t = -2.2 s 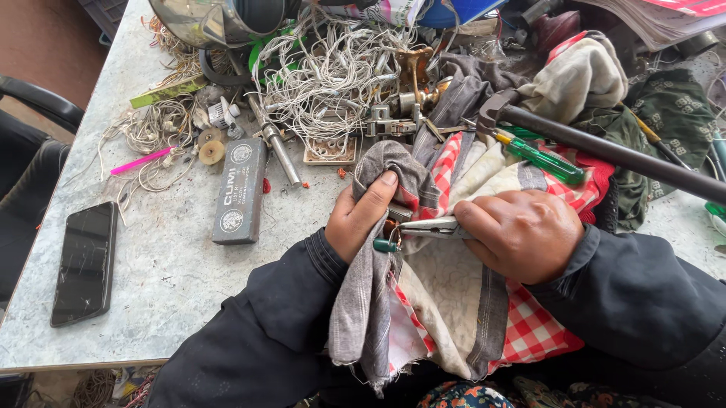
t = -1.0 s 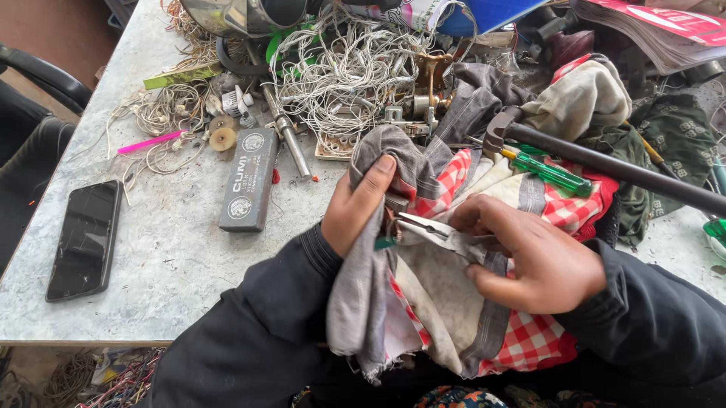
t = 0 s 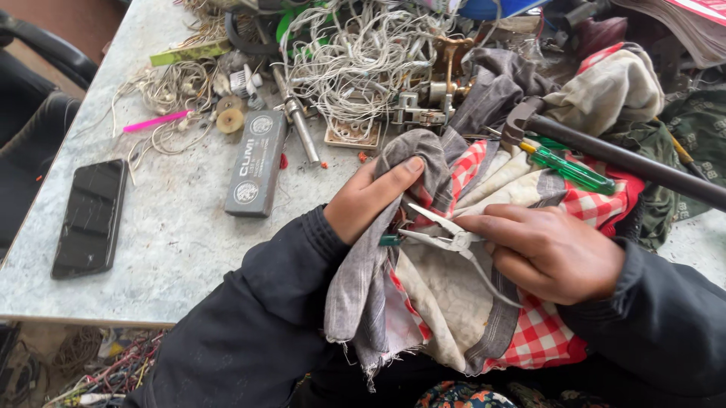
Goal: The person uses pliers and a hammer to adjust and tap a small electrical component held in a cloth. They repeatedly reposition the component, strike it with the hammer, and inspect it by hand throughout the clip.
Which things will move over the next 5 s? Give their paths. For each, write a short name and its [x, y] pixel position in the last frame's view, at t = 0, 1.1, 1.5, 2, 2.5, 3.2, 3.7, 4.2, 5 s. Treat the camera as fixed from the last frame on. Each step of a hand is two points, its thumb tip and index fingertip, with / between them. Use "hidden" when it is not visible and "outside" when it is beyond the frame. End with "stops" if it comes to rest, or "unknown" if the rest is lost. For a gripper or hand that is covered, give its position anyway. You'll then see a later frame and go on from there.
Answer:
metal long-nose pliers: [461, 241] [497, 167] [485, 204] [498, 214] [508, 220] [497, 218] [490, 207] [486, 222] [490, 199]
grey, cream and red checked cloth: [437, 283] [443, 248] [449, 263] [461, 270] [463, 269] [467, 267] [463, 262] [457, 270] [458, 267]
small laminated coil component: [399, 219] [429, 167] [433, 179] [455, 182] [454, 188] [447, 185] [435, 180] [435, 190] [439, 192]
small teal capacitor: [388, 240] [412, 185] [416, 189] [439, 187] [441, 196] [439, 197] [427, 196] [426, 201] [431, 205]
left hand: [413, 163]/[431, 176] [436, 112]/[451, 138] [460, 132]/[470, 155] [492, 142]/[493, 163] [499, 158]/[495, 175] [474, 135]/[489, 131] [457, 120]/[468, 140] [460, 127]/[469, 145] [456, 125]/[470, 139]
right hand: [504, 256]/[454, 214] [523, 185]/[511, 165] [524, 221]/[498, 193] [499, 274]/[494, 191] [520, 261]/[503, 203] [510, 251]/[493, 214] [522, 239]/[486, 195] [500, 284]/[488, 201] [508, 235]/[491, 180]

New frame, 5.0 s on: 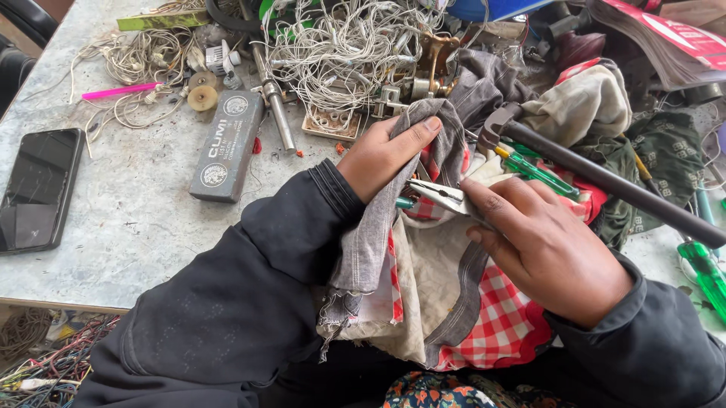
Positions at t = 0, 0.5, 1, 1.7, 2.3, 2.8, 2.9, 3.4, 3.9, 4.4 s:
metal long-nose pliers: [461, 202] [459, 197] [465, 205] [478, 205] [494, 177] [494, 166] [482, 174] [501, 189] [512, 168] [497, 173]
grey, cream and red checked cloth: [425, 266] [426, 262] [428, 264] [429, 264] [432, 258] [437, 260] [438, 263] [449, 277] [445, 263] [443, 266]
small laminated coil component: [413, 190] [410, 189] [417, 189] [428, 195] [443, 160] [460, 139] [448, 145] [449, 181] [442, 154] [438, 162]
small teal capacitor: [404, 203] [404, 199] [407, 201] [412, 198] [432, 136] [454, 112] [440, 130] [446, 154] [434, 130] [434, 142]
left hand: [434, 125]/[447, 140] [427, 118]/[431, 131] [443, 139]/[446, 140] [452, 146]/[457, 159] [413, 114]/[433, 124] [453, 201]/[452, 128] [465, 194]/[462, 143] [465, 221]/[476, 177] [455, 184]/[462, 153] [448, 199]/[455, 157]
right hand: [475, 239]/[463, 183] [472, 226]/[461, 175] [477, 229]/[478, 208] [492, 225]/[474, 203] [488, 203]/[483, 181] [482, 200]/[471, 188] [478, 207]/[468, 188] [519, 202]/[518, 171] [523, 194]/[519, 137] [516, 192]/[507, 145]

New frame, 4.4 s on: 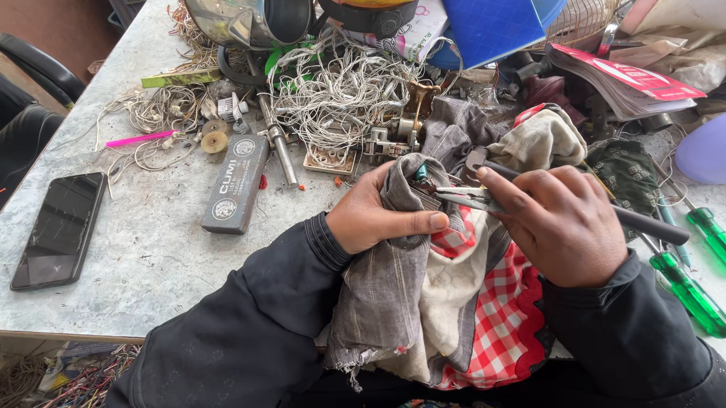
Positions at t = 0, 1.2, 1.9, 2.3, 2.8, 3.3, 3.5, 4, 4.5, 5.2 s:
metal long-nose pliers: [480, 198] [466, 245] [453, 229] [446, 239] [446, 249] [462, 255] [471, 257] [461, 239] [454, 216] [448, 226]
grey, cream and red checked cloth: [437, 286] [423, 295] [426, 294] [421, 297] [419, 300] [418, 303] [417, 305] [428, 297] [426, 290] [430, 296]
small laminated coil component: [425, 190] [427, 214] [407, 197] [409, 209] [411, 222] [434, 229] [432, 223] [425, 208] [407, 189] [430, 204]
small teal capacitor: [421, 173] [422, 221] [407, 179] [410, 193] [417, 205] [441, 226] [437, 216] [430, 193] [407, 170] [431, 188]
left hand: [436, 223]/[441, 186] [424, 235]/[423, 188] [421, 222]/[409, 153] [409, 245]/[424, 188] [419, 258]/[432, 203] [433, 256]/[444, 191] [432, 256]/[451, 201] [430, 236]/[424, 164] [423, 218]/[426, 167] [432, 234]/[424, 165]
right hand: [499, 216]/[485, 174] [478, 269]/[455, 278] [460, 265]/[447, 227] [458, 272]/[445, 228] [458, 278]/[439, 232] [468, 269]/[456, 290] [479, 266]/[469, 291] [480, 280]/[462, 227] [481, 248]/[465, 212] [467, 267]/[448, 200]

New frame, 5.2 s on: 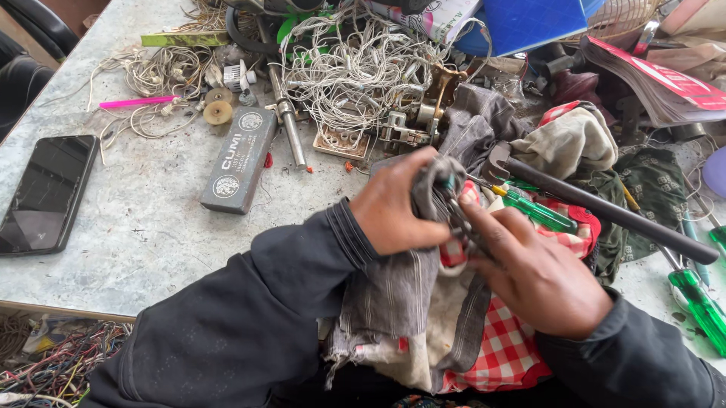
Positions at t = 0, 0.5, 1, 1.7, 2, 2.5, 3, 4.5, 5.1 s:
metal long-nose pliers: [463, 223] [486, 240] [513, 241] [506, 244] [496, 241] [495, 242] [496, 251] [497, 208] [467, 167]
grey, cream and red checked cloth: [437, 295] [445, 289] [447, 288] [450, 293] [450, 292] [449, 294] [444, 299] [457, 292] [444, 262]
small laminated coil component: [445, 198] [446, 194] [445, 190] [454, 199] [453, 194] [456, 204] [455, 213] [429, 185] [415, 149]
small teal capacitor: [448, 181] [449, 177] [446, 172] [458, 181] [458, 176] [461, 187] [460, 200] [430, 166] [414, 133]
left hand: [445, 231]/[442, 156] [450, 225]/[432, 152] [450, 221]/[441, 153] [451, 233]/[448, 155] [455, 228]/[451, 153] [452, 235]/[454, 166] [448, 241]/[452, 166] [455, 212]/[447, 173] [425, 173]/[406, 123]
right hand: [479, 267]/[467, 196] [486, 280]/[522, 216] [535, 283]/[535, 238] [506, 280]/[524, 235] [517, 285]/[520, 244] [519, 289]/[521, 245] [520, 279]/[521, 250] [538, 254]/[523, 194] [475, 191]/[484, 163]

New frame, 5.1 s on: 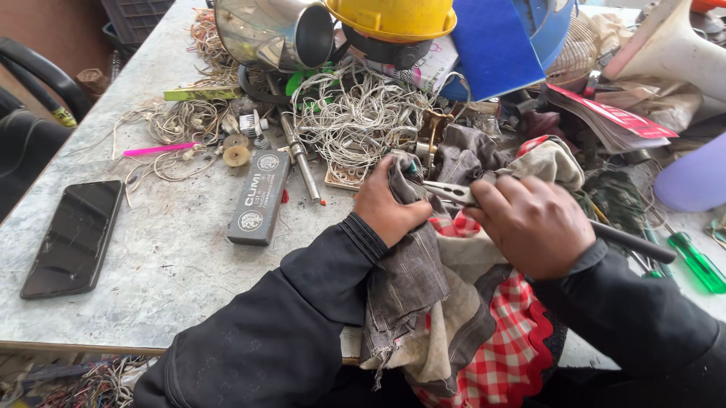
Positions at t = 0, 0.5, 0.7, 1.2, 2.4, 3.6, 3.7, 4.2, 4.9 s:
metal long-nose pliers: [463, 195] [464, 235] [472, 232] [464, 238] [464, 248] [465, 260] [462, 259] [464, 249] [526, 212]
grey, cream and red checked cloth: [448, 281] [442, 296] [446, 298] [445, 305] [446, 310] [450, 313] [448, 311] [452, 308] [458, 299]
small laminated coil component: [414, 182] [419, 214] [413, 217] [408, 216] [421, 218] [431, 237] [430, 235] [430, 234] [420, 222]
small teal capacitor: [412, 169] [428, 201] [420, 196] [414, 192] [428, 199] [447, 221] [445, 219] [440, 216] [497, 194]
left hand: [424, 202]/[404, 160] [420, 243]/[415, 181] [432, 246]/[429, 205] [427, 243]/[426, 203] [435, 245]/[387, 141] [440, 261]/[425, 213] [437, 257]/[422, 212] [441, 257]/[423, 217] [433, 240]/[411, 199]
right hand: [471, 215]/[476, 191] [480, 250]/[467, 232] [471, 245]/[460, 248] [478, 268]/[465, 231] [476, 282]/[466, 234] [473, 286]/[467, 249] [472, 284]/[463, 253] [476, 270]/[471, 246] [533, 229]/[534, 184]

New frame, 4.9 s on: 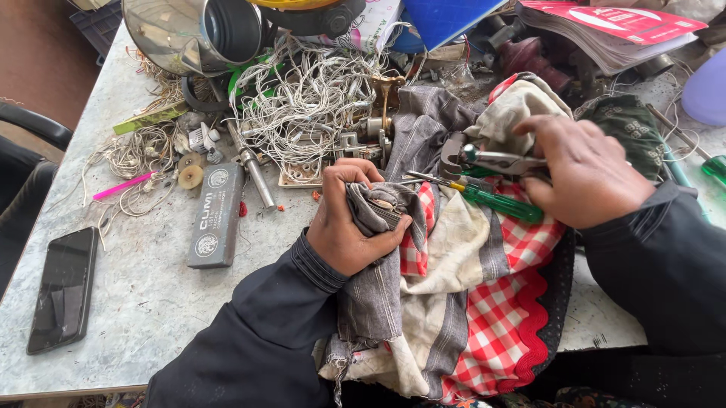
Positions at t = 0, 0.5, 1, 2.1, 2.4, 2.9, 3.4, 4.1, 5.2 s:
metal long-nose pliers: [516, 164] [521, 173] [524, 163] [443, 224] [448, 216] [447, 229] [447, 237] [453, 257] [457, 266]
grey, cream and red checked cloth: [437, 286] [435, 286] [435, 288] [426, 302] [426, 300] [425, 301] [427, 305] [428, 309] [425, 323]
small laminated coil component: [382, 206] [386, 211] [386, 212] [386, 223] [390, 215] [395, 221] [400, 225] [403, 244] [401, 256]
left hand: [404, 221]/[363, 185] [408, 225]/[368, 187] [408, 228]/[369, 187] [412, 241]/[371, 180] [410, 237]/[368, 149] [402, 242]/[387, 144] [400, 246]/[375, 141] [424, 266]/[408, 225] [420, 280]/[389, 187]
right hand: [530, 181]/[524, 127] [578, 134]/[562, 131] [552, 166]/[544, 149] [470, 231]/[451, 212] [496, 229]/[457, 199] [486, 256]/[446, 210] [465, 288]/[452, 210] [481, 294]/[439, 254] [473, 315]/[457, 242]

